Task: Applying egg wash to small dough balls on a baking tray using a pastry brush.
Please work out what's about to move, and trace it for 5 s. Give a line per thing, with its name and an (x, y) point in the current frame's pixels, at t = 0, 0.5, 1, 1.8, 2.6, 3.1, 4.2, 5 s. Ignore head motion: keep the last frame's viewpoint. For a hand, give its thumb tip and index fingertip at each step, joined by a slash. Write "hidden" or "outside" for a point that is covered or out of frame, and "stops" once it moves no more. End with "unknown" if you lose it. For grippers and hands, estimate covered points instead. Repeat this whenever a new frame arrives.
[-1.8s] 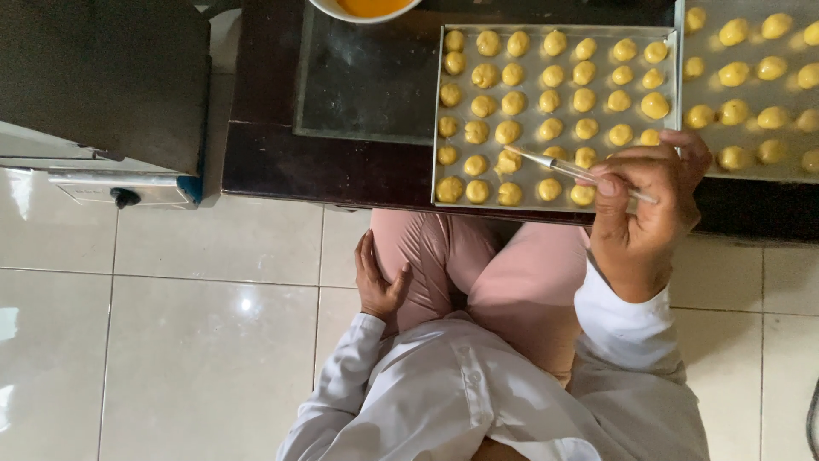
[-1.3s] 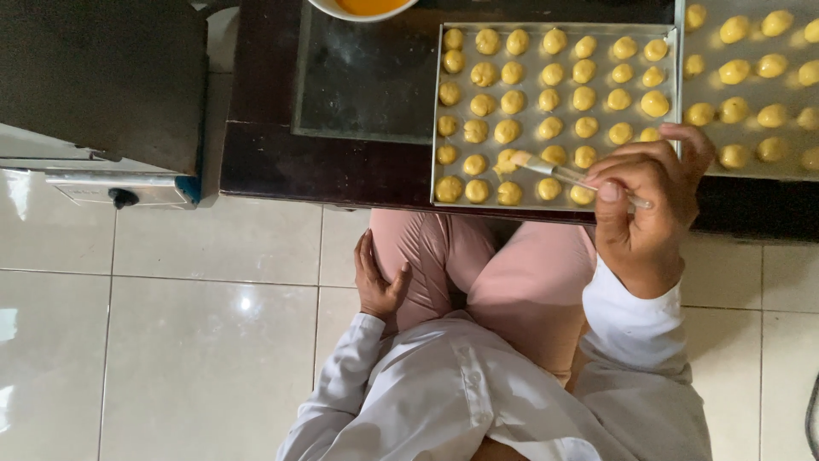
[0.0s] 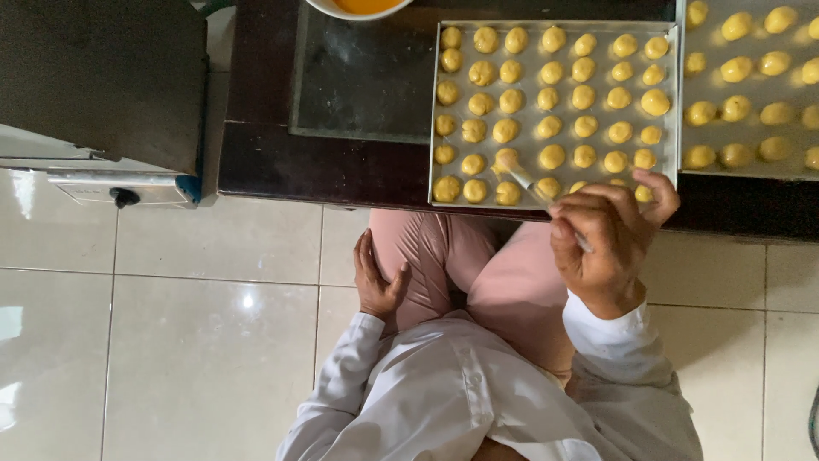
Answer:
small clear-handled pastry brush: (548, 202) (566, 200) (560, 204) (542, 211) (577, 192) (575, 189) (555, 209) (571, 193)
right hand: (561, 226)/(563, 215) (590, 224)/(586, 212) (587, 228)/(579, 213) (562, 229)/(561, 224) (611, 197)/(596, 202) (613, 188)/(601, 197) (581, 227)/(569, 221) (608, 201)/(592, 198)

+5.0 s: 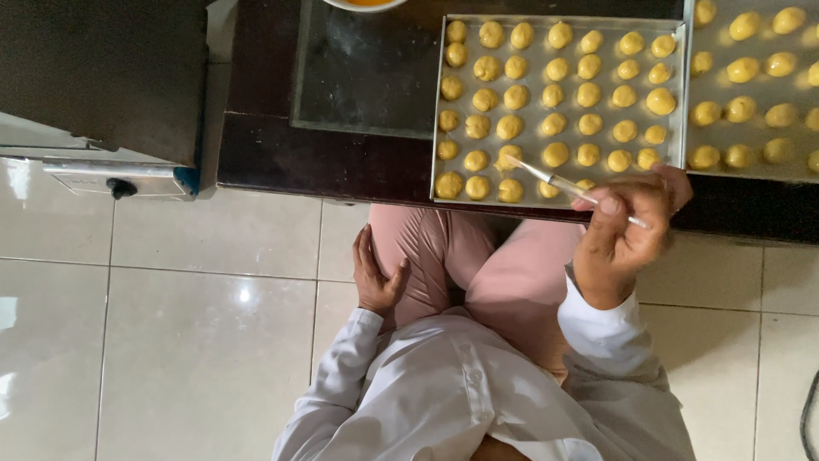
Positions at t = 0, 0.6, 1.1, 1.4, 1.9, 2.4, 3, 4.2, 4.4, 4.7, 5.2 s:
small clear-handled pastry brush: (576, 191) (574, 193) (573, 232) (607, 209) (588, 194) (563, 196) (561, 183) (577, 199) (581, 206) (584, 209) outside
right hand: (614, 199)/(597, 197) (615, 177)/(610, 184) (609, 265)/(602, 252) (654, 214)/(633, 208) (619, 189)/(605, 186) (588, 197)/(582, 187) (581, 183)/(583, 182) (612, 201)/(597, 199) (614, 222)/(599, 210) (614, 213)/(604, 209) outside

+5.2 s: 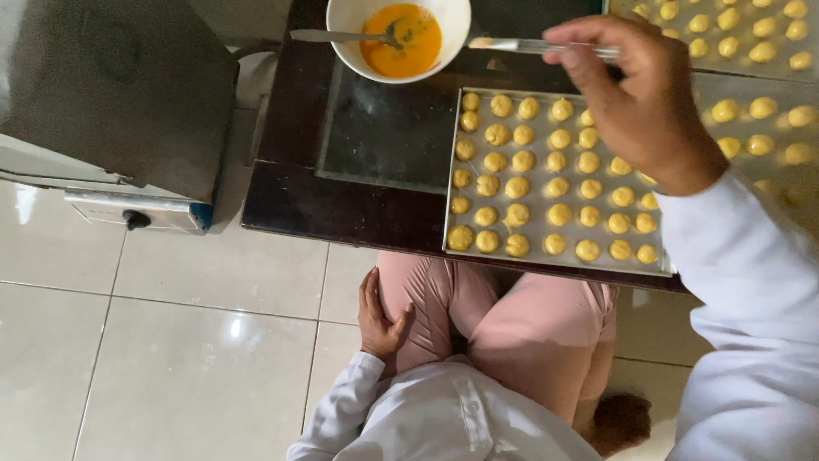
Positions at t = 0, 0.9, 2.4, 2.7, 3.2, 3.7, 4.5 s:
small clear-handled pastry brush: (545, 47) (497, 0) (625, 117) (636, 123) (645, 98) (618, 123) (604, 129)
left hand: (409, 305)/(375, 271) (405, 303)/(371, 269) (419, 266)/(417, 266) (429, 271)/(425, 263) (445, 183)/(440, 187) (444, 197)/(441, 199) (439, 205)/(431, 205)
right hand: (562, 42)/(551, 38) outside (647, 127)/(631, 122) (657, 126)/(644, 125) (685, 72)/(660, 90) (645, 125)/(622, 133) (624, 133)/(604, 135)

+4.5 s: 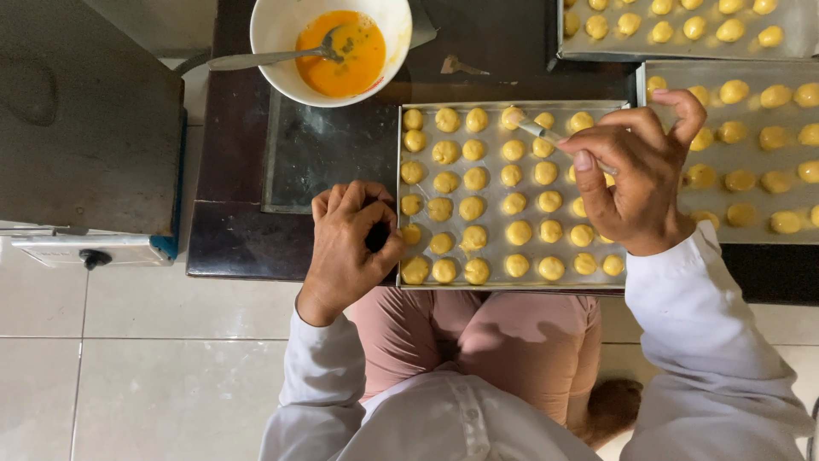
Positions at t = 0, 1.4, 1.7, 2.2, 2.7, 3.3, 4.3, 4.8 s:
small clear-handled pastry brush: (563, 145) (609, 101) (577, 136) (579, 144) (595, 136) (566, 176) (569, 187) (581, 175)
left hand: (398, 234)/(390, 235) (384, 212)/(388, 216) (385, 214)/(388, 217) (385, 213)/(390, 214) (387, 211)/(387, 209) stops
right hand: (583, 150)/(565, 150) (657, 77)/(646, 84) (604, 137)/(585, 145) (615, 155)/(587, 153) (637, 110)/(630, 118) (593, 198)/(576, 185) (602, 187)/(585, 190) (623, 166)/(598, 171)

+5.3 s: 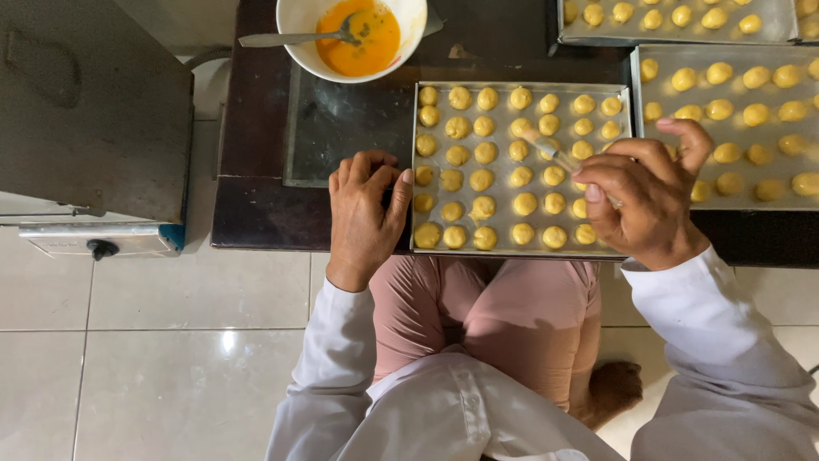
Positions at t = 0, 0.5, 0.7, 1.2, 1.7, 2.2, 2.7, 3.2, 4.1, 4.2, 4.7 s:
small clear-handled pastry brush: (571, 166) (564, 161) (568, 158) (579, 156) (571, 185) (590, 156) (613, 136) (567, 190) stops
right hand: (595, 182)/(582, 178) (584, 172)/(572, 169) (584, 168)/(570, 162) (610, 158)/(591, 163) (596, 215)/(582, 202) (636, 139)/(622, 151) (668, 113)/(649, 127) (585, 207)/(576, 200) (603, 210)/(585, 205) (597, 207)/(580, 203) (594, 206)/(577, 199)

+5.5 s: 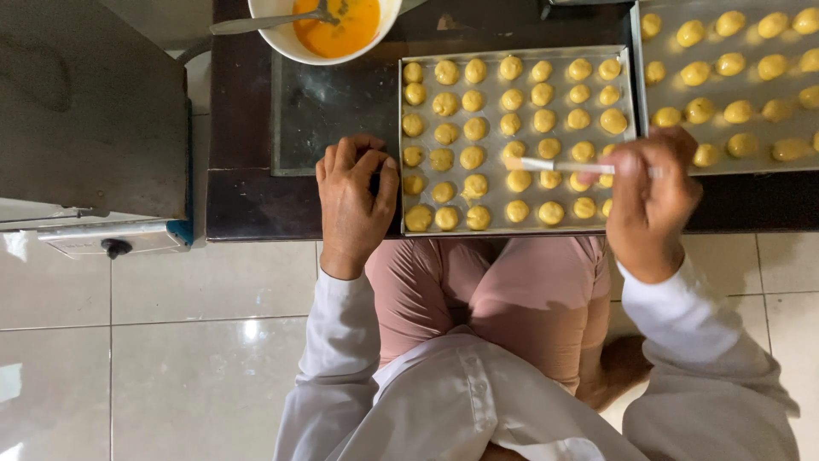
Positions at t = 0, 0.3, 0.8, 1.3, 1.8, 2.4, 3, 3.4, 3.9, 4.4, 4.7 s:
small clear-handled pastry brush: (584, 168) (582, 142) (579, 164) (560, 194) (552, 208) (586, 164) (602, 150) (554, 194) (562, 221) (576, 230) (600, 184)
right hand: (632, 152)/(613, 157) (629, 121)/(625, 127) (626, 173)/(599, 169) (588, 233)/(576, 216) (581, 243)/(567, 228) (632, 153)/(619, 157) (660, 142)/(639, 151) (579, 229)/(564, 205) (596, 260)/(576, 235) (628, 255)/(594, 244) (657, 175)/(621, 183)

